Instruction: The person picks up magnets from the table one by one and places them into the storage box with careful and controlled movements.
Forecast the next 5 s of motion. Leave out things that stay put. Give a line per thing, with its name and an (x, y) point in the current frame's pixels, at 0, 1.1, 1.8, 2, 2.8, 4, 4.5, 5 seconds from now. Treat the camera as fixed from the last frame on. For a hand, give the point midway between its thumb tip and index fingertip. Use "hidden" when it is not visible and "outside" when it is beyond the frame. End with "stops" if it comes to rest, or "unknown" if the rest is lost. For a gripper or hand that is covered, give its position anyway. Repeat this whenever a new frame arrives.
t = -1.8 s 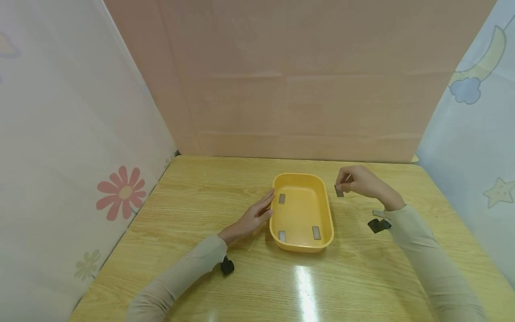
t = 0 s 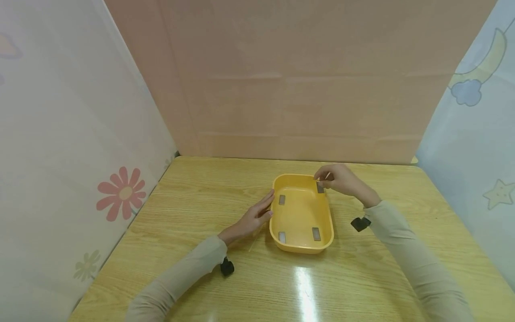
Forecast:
small gray rectangular magnet: (320, 188) (314, 194) (313, 196) (314, 196) (313, 197) stops
right hand: (323, 184) (318, 191) (316, 194) stops

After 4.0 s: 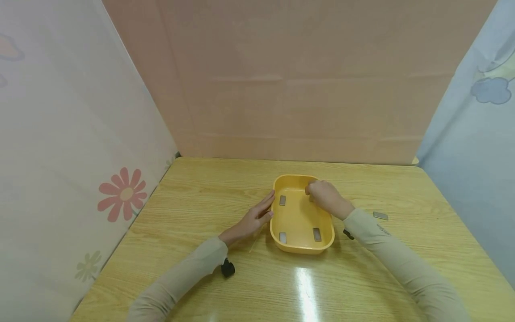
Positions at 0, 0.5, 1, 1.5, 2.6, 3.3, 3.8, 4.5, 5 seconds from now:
right hand: (314, 198) (315, 198) (316, 198) (316, 199) (314, 198) (311, 197) (315, 195) (317, 191) (322, 189)

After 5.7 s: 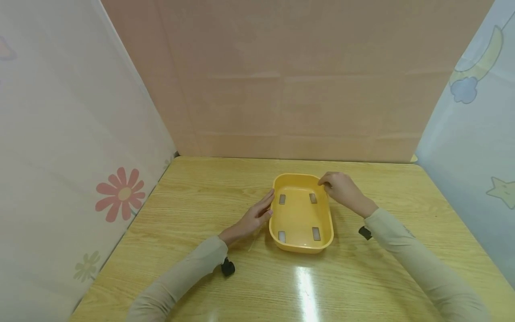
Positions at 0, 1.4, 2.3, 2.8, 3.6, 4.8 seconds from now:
right hand: (328, 185) (353, 194) (367, 202) (375, 209) (380, 215) (380, 215)

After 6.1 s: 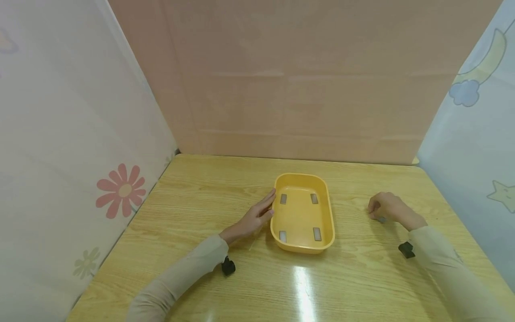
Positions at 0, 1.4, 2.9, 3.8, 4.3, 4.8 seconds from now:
small gray rectangular magnet: (379, 218) (360, 205) (332, 196) (322, 197) (317, 202) (310, 206)
right hand: (377, 218) (359, 203) (335, 196) (326, 196) (320, 201) (315, 206)

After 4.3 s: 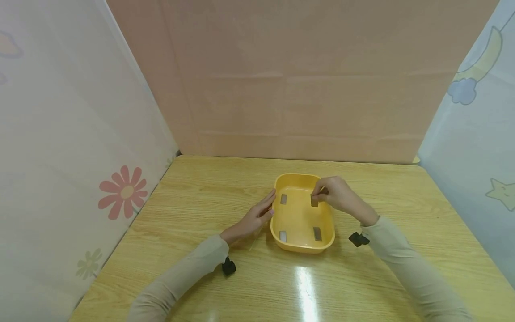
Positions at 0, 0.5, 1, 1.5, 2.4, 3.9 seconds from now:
small gray rectangular magnet: (315, 201) (308, 205) (305, 208) (304, 211) (302, 212) (282, 210)
right hand: (318, 200) (313, 205) (310, 207) (307, 209) (306, 209) (319, 201)

